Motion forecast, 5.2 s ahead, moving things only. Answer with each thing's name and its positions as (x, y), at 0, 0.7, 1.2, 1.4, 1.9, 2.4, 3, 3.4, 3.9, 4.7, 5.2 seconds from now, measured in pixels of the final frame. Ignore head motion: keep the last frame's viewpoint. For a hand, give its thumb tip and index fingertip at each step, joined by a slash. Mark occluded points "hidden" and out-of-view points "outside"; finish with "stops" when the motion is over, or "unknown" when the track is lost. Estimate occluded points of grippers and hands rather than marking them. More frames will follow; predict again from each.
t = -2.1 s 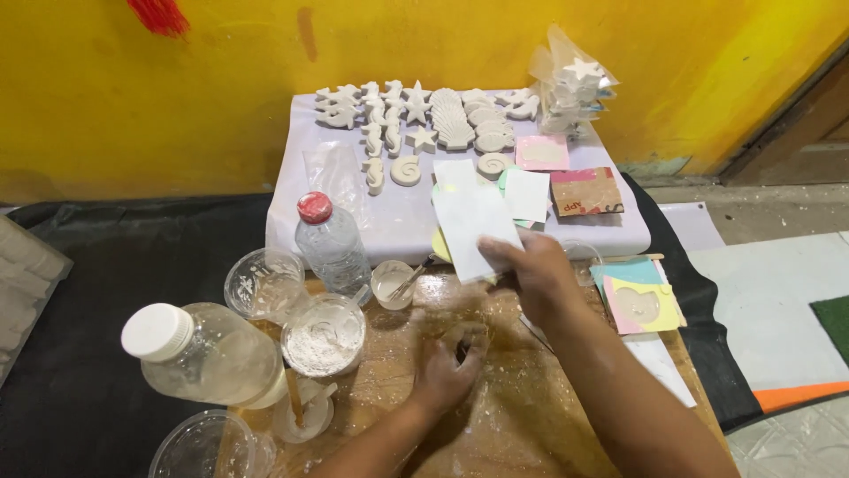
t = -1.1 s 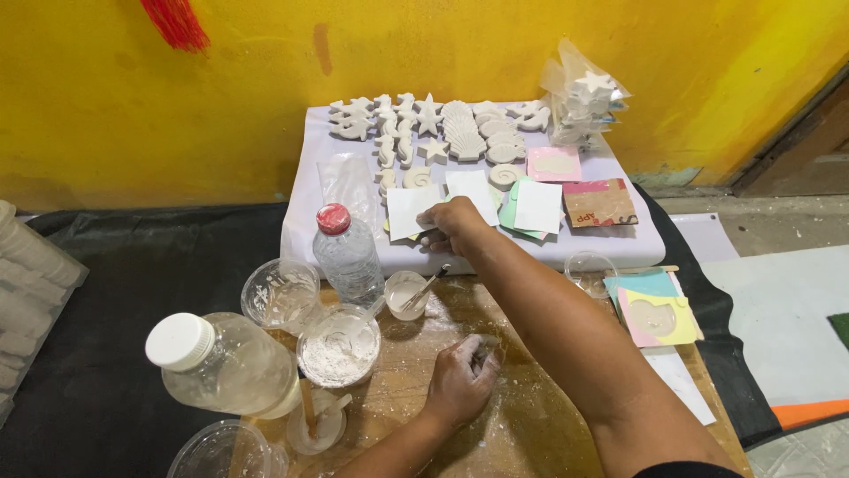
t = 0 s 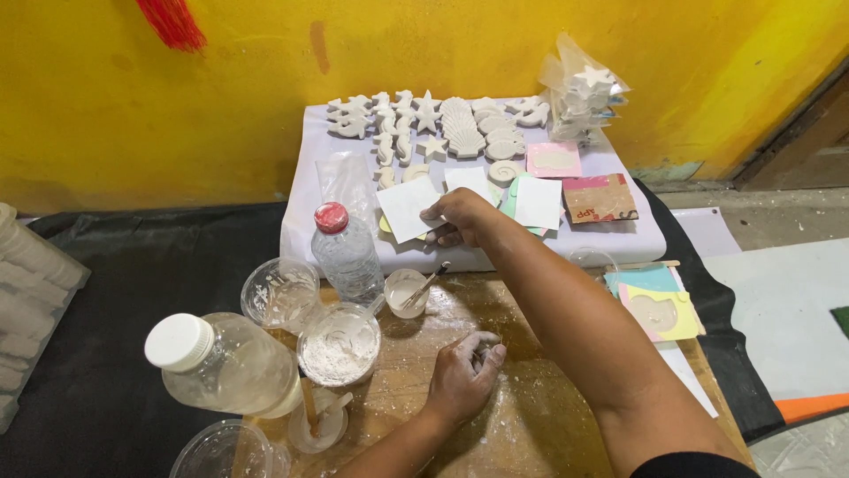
brown cardboard square with pink print: (600, 198) (600, 198) (600, 198) (600, 198) (600, 198) (600, 198) (607, 197) (611, 191) (621, 188) (492, 315) (465, 353)
pink starfish mold: hidden hidden hidden hidden hidden hidden hidden hidden (613, 199) (489, 319) (472, 351)
left hand: (501, 348)/(500, 348) (500, 349)/(500, 350) (499, 347)/(500, 350) (497, 351)/(500, 353) (498, 347)/(499, 349) (491, 346)/(497, 349) (493, 350)/(496, 347) (492, 351)/(496, 346) (494, 349)/(495, 350) (422, 346)/(477, 318) (428, 338)/(499, 327)
right hand: (423, 216)/(427, 220) (430, 211)/(432, 219) (425, 199)/(439, 191) (432, 201)/(434, 205) (457, 187)/(434, 172) (570, 180)/(569, 169) (622, 226)/(618, 204) (626, 210)/(628, 194) (657, 191)/(646, 183) (529, 319)/(517, 317) (519, 339)/(517, 335)

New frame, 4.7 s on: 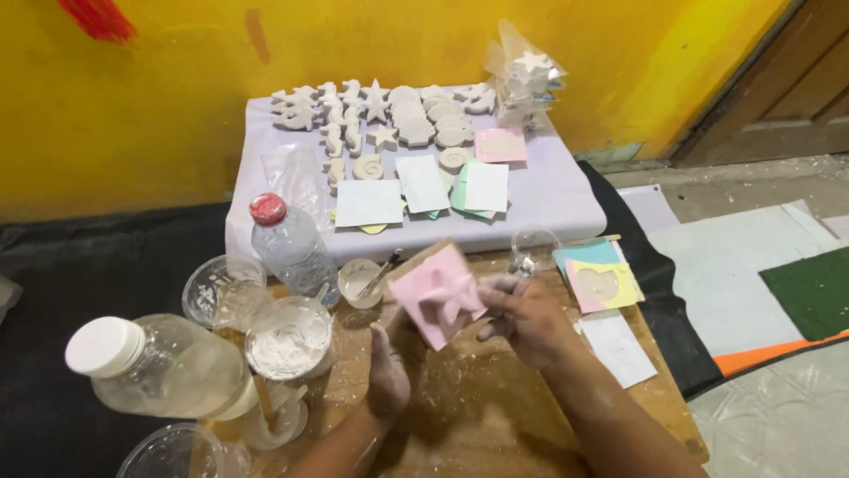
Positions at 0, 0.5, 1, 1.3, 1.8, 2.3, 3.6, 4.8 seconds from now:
brown cardboard square with pink print: (434, 289) (411, 328) (416, 343) (413, 341) (417, 338) (418, 335) (415, 340) (419, 344)
pink starfish mold: (440, 296) (426, 329) (432, 333) (430, 332) (433, 326) (433, 325) (431, 330) (436, 342)
left hand: (374, 328)/(428, 296) (381, 319)/(451, 304) (395, 320)/(460, 316) (387, 308)/(458, 305) (391, 316)/(455, 303) (396, 315)/(445, 301) (394, 319)/(455, 312) (405, 325)/(455, 311)
right hand: (478, 293)/(467, 293) (471, 313)/(470, 310) (442, 376)/(439, 351) (444, 367)/(440, 353) (451, 348)/(448, 341) (452, 336)/(451, 333) (453, 360)/(445, 348) (448, 354)/(437, 300)

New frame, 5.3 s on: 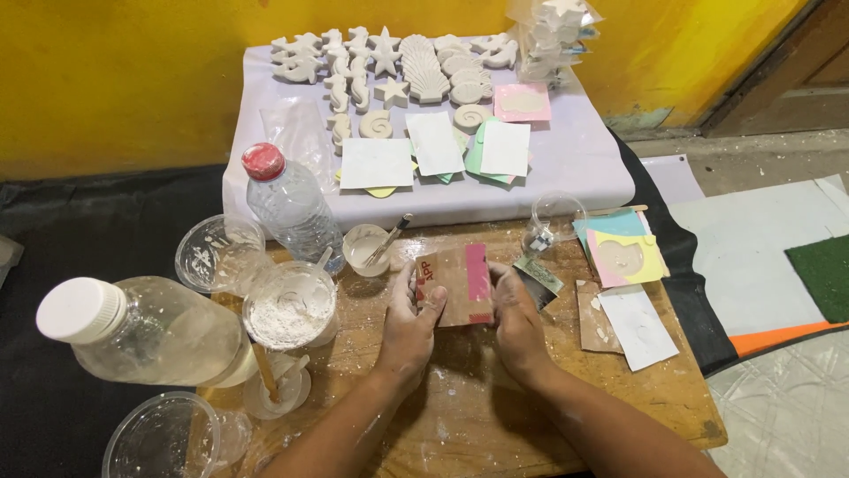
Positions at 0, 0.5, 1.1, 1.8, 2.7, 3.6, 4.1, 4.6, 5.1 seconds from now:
brown cardboard square with pink print: (454, 285) (456, 299) (464, 312) (461, 302) (465, 285) (465, 290) (465, 292) (464, 289) (469, 279)
left hand: (450, 293)/(412, 261) (447, 284)/(439, 286) (453, 292)/(447, 301) (441, 284)/(434, 296) (449, 290)/(443, 308) (451, 292)/(440, 303) (454, 295)/(441, 302) (454, 289)/(442, 297) (420, 282)/(428, 292)
right hand: (507, 280)/(473, 280) (476, 281)/(481, 290) (457, 285)/(465, 290) (466, 286)/(475, 289) (474, 282)/(482, 275) (473, 291)/(478, 275) (477, 299)/(480, 277) (470, 287)/(473, 267) (483, 277)/(481, 263)

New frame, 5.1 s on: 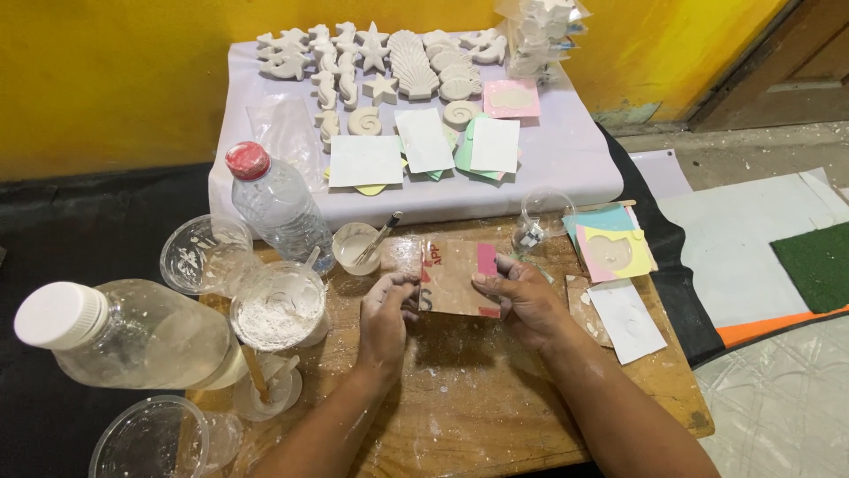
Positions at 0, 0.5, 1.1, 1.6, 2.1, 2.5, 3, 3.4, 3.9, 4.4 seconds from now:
brown cardboard square with pink print: (459, 276) (449, 299) (429, 290) (431, 295) (433, 305) (434, 317) (444, 351) (509, 249) (499, 255) (511, 247)
pink starfish mold: hidden hidden hidden hidden (423, 261) (420, 267) (426, 285) (432, 294) (430, 298) (422, 291)
left hand: (410, 280)/(418, 290) (427, 300)/(420, 291) (412, 268)/(430, 273) (402, 279)/(421, 283) (396, 285)/(416, 290) (396, 286)/(417, 291) (436, 306)/(436, 292) (466, 333)/(446, 277) (462, 329)/(439, 277) (454, 329)/(426, 282)
right hand: (473, 274)/(471, 260) (465, 292)/(481, 256) (462, 323)/(432, 299) (490, 343)/(436, 307) (485, 351)/(436, 316) (485, 366)/(440, 329) (476, 376)/(466, 364) (542, 282)/(535, 255) (540, 281)/(527, 253) (558, 265)/(546, 240)

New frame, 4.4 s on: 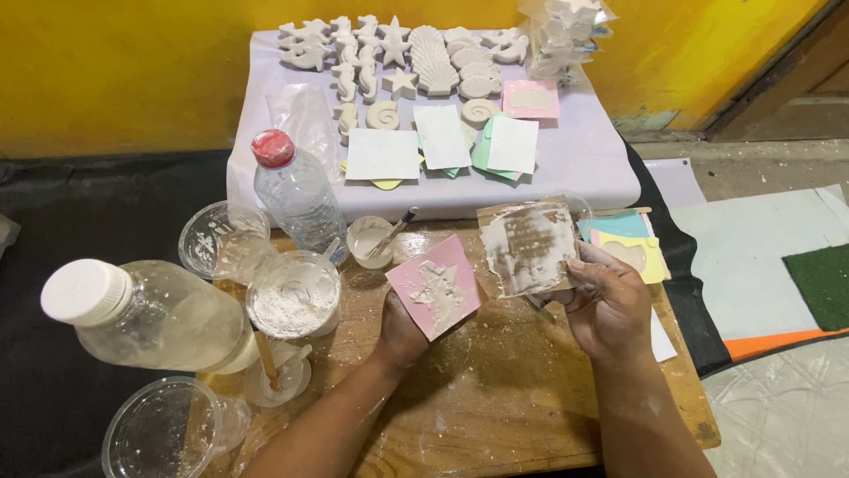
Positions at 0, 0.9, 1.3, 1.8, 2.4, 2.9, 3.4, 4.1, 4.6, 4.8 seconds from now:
brown cardboard square with pink print: (529, 247) (502, 341) (504, 347) (637, 318) (642, 330) (647, 324) stops
pink starfish mold: (435, 287) (427, 283) (429, 284) (436, 286) (441, 289) (449, 290) (443, 287) (438, 285) (450, 287) (453, 295)
plaster-coated stirring stick: (391, 234) (391, 234) (391, 234) (391, 234) (391, 234) (391, 234) (385, 226) (394, 232) (505, 259) (511, 287)
left hand: (466, 326)/(439, 278) (459, 326)/(429, 283) (454, 323)/(430, 289) (460, 317)/(442, 294) (466, 313)/(454, 306) (460, 315)/(444, 289) (468, 324)/(435, 288) (455, 320)/(434, 265) (461, 331)/(451, 272) (466, 322)/(460, 274)
right hand: (576, 267)/(564, 242) (522, 297)/(510, 284) (526, 299)/(513, 287) (677, 314)/(673, 305) (690, 344)/(686, 338) (505, 271)/(513, 234) (387, 220)/(385, 211) (398, 226)/(400, 217) (539, 244)/(529, 240) (546, 271)/(538, 266)

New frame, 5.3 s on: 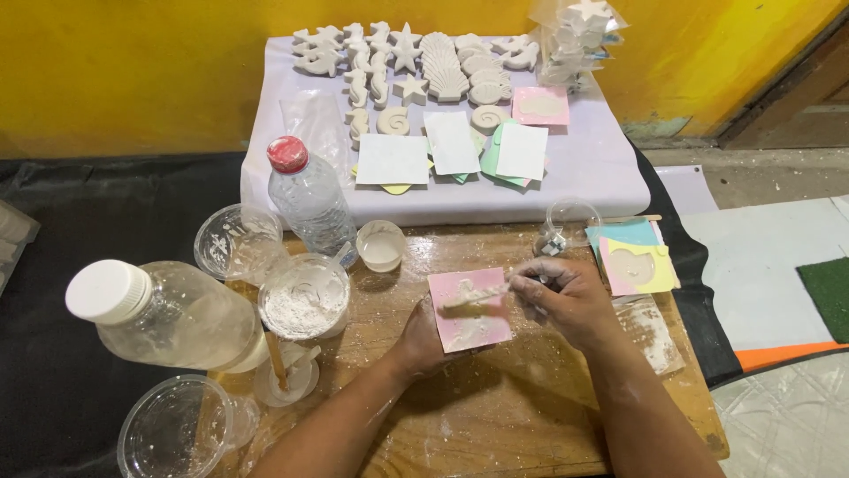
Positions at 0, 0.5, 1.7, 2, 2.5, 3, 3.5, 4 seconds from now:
pink starfish mold: (470, 309) (472, 312) (464, 307) (465, 307) (467, 307) (466, 306) (447, 289) (426, 282)
plaster-coated stirring stick: (486, 293) (497, 285) (509, 292) (517, 283) (499, 292) (492, 307) (477, 310) (459, 333)
left hand: (481, 319)/(478, 299) (472, 319)/(486, 305) (471, 333)/(476, 296) (472, 331)/(472, 293) (469, 332)/(462, 293) (471, 329)/(455, 292) (467, 327)/(446, 292) (434, 308)/(437, 317)
right hand: (521, 283)/(514, 280) (531, 270)/(522, 271) (543, 274)/(534, 278) (547, 270)/(540, 272) (533, 273)/(525, 274) (529, 288)/(518, 287) (513, 312)/(510, 304) (485, 355)/(498, 358)

